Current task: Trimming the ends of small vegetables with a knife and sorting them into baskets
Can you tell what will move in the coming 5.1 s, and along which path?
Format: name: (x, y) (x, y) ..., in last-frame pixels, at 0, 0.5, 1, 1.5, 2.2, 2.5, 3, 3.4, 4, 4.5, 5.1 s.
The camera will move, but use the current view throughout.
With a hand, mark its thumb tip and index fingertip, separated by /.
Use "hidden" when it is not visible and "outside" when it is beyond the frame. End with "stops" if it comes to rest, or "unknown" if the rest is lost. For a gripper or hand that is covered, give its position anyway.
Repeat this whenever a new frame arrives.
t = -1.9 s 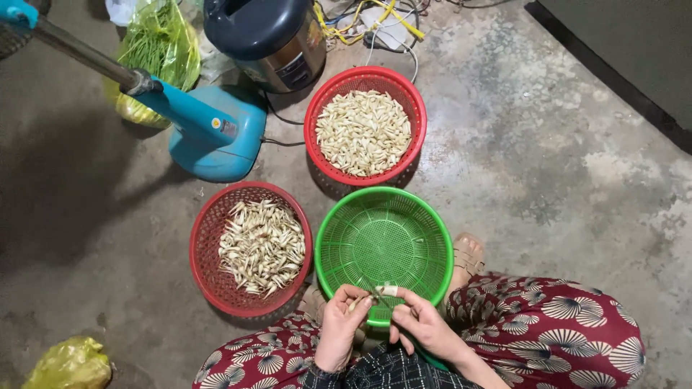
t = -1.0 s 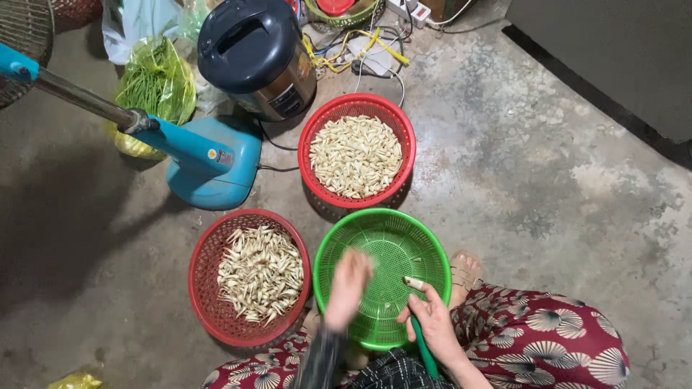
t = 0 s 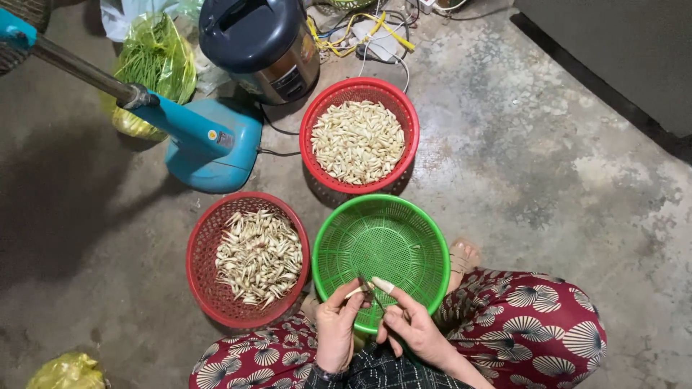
green-handled knife: (389, 317) (382, 313) (383, 311) (383, 310) (399, 310) (377, 314) (395, 321) (378, 312) (378, 312) (405, 307) (383, 311)
small white scallion bulb: (357, 291) (353, 296) (355, 297) (361, 296) (361, 286) (373, 290) (368, 292) (377, 287) (370, 293) stops
right hand: (387, 315)/(377, 282) (381, 321)/(374, 281) (384, 318)/(376, 286) (385, 316)/(377, 288) (393, 301)/(391, 268) (379, 318)/(384, 269) (390, 308)/(380, 277) (380, 315)/(389, 268) (382, 319)/(385, 271) (397, 301)/(392, 271) (384, 312)/(377, 278)

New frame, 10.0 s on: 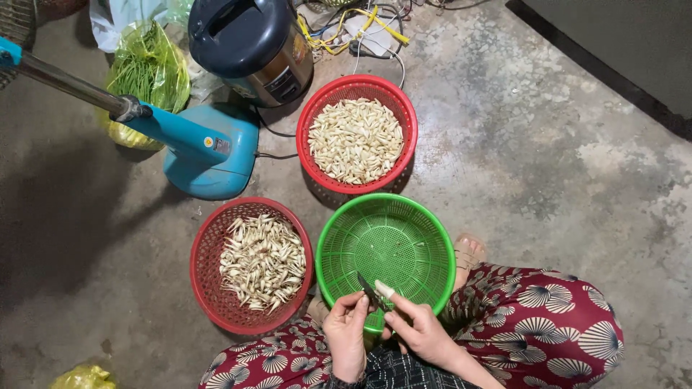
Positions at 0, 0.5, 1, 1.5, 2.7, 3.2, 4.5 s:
green-handled knife: (388, 310) (404, 302) (389, 311) (387, 310) (393, 316) (389, 311) (384, 313)
right hand: (386, 320)/(380, 280) (400, 305)/(394, 276) (388, 318)/(380, 280) (388, 320)/(377, 283) (391, 314)/(381, 280) (390, 317)/(376, 292) (388, 316)/(382, 276)

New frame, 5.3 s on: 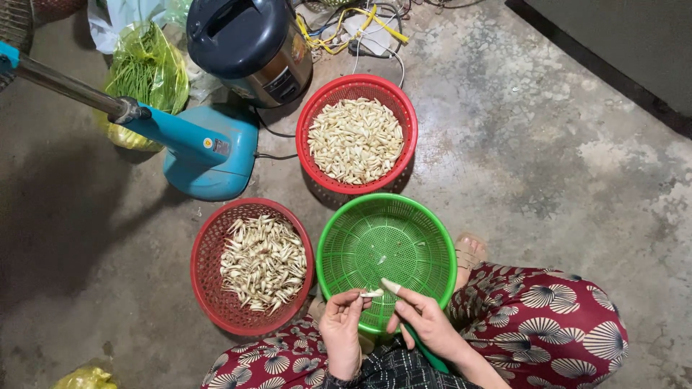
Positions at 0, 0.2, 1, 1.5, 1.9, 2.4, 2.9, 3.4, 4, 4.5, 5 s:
green-handled knife: (405, 322) (392, 315) (392, 315) (389, 308) (413, 314) (408, 294) (398, 291) (391, 330) (395, 322) (373, 330) (383, 322)
handful of white scallion bulbs: hidden hidden hidden hidden hidden hidden (272, 242) (356, 300) (352, 305) (357, 302) (348, 313)
left hand: (362, 303)/(357, 294) (359, 303)/(355, 294) (364, 296)/(361, 280) (369, 302)/(371, 296) (376, 288)/(378, 294) (293, 245)/(297, 236) (279, 247)/(275, 235) (351, 301)/(355, 289) (364, 308)/(360, 300) (350, 301)/(352, 288) (360, 310)/(361, 291)
right hand: (396, 307)/(383, 282) (393, 309)/(384, 278) (392, 308)/(379, 280) (388, 313)/(377, 287) (402, 292)/(397, 275) (404, 301)/(401, 278) (388, 302)/(386, 260) (377, 315)/(363, 285) (387, 308)/(379, 275) (376, 338)/(370, 288) (382, 319)/(380, 275)

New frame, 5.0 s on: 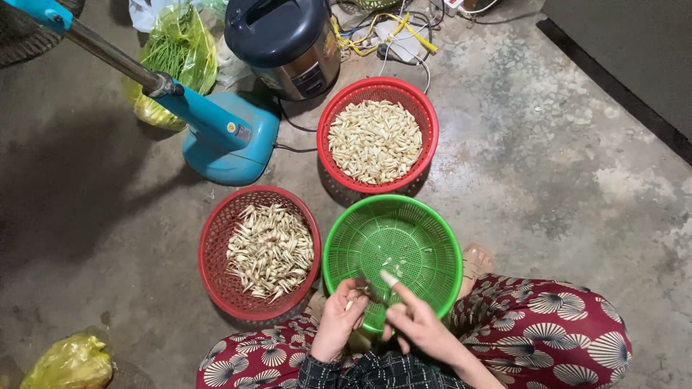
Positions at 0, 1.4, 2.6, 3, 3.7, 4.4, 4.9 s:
green-handled knife: (389, 311) (382, 312) (381, 313) (399, 303) (385, 311) (405, 295) (384, 311)
left hand: (367, 298)/(370, 280) (365, 311)/(368, 292) (363, 308)/(370, 302) (364, 304)/(367, 308) (364, 307)/(367, 307) stops
right hand: (389, 308)/(390, 266) (385, 321)/(373, 294) (384, 320)/(383, 274) (396, 308)/(383, 279) (388, 317)/(381, 282) (402, 301)/(396, 270) (389, 317)/(379, 281)

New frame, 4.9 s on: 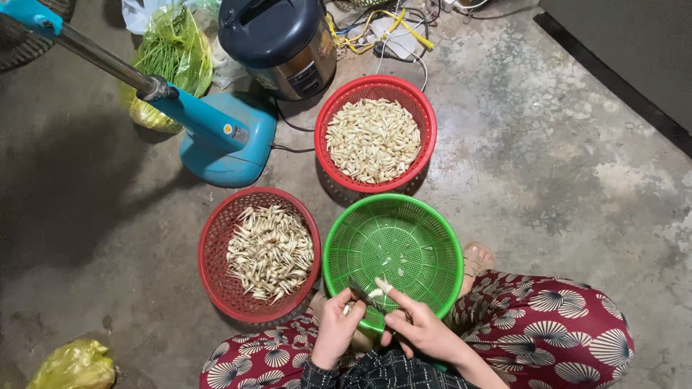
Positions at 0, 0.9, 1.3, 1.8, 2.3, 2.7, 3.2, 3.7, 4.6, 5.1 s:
green-handled knife: (384, 312) (385, 312) (389, 310) (386, 311) (384, 311) (384, 311) (407, 295) (396, 313) (384, 312) (381, 311)
right hand: (388, 318)/(378, 282) (387, 318)/(381, 277) (391, 313)/(379, 282) (389, 318)/(382, 278) (385, 320)/(381, 276) (389, 322)/(380, 278) (405, 297)/(399, 266) (394, 310)/(382, 280) (389, 320)/(375, 283) (385, 319)/(377, 278)

